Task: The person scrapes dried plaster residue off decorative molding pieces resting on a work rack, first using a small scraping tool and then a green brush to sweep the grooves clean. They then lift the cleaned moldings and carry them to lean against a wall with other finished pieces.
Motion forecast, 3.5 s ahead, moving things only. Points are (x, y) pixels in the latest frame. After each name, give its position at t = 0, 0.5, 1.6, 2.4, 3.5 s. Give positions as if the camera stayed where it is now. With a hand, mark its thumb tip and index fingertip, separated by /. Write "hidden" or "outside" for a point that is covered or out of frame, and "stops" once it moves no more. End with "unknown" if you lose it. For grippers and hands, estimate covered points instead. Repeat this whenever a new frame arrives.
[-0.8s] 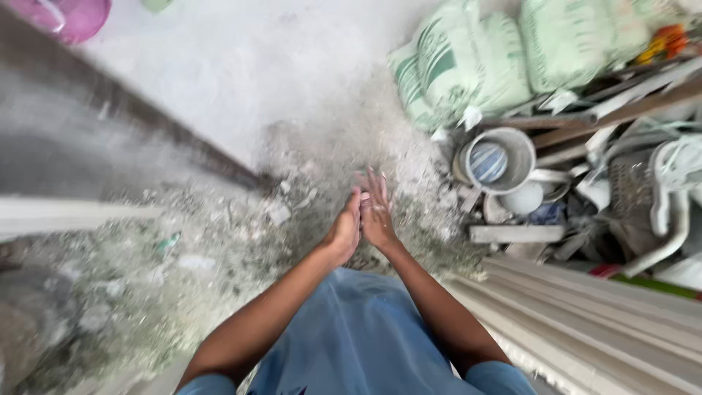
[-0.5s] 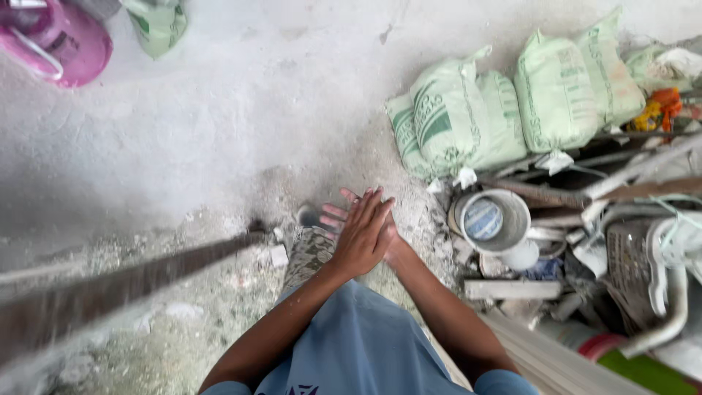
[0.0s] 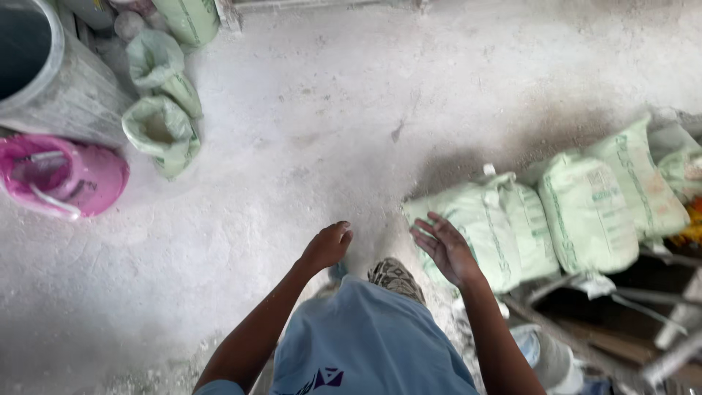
left hand: (352, 227)/(349, 218) (343, 80)/(339, 77) outside outside outside
right hand: (439, 224)/(428, 216) (384, 53)/(377, 60) outside outside outside

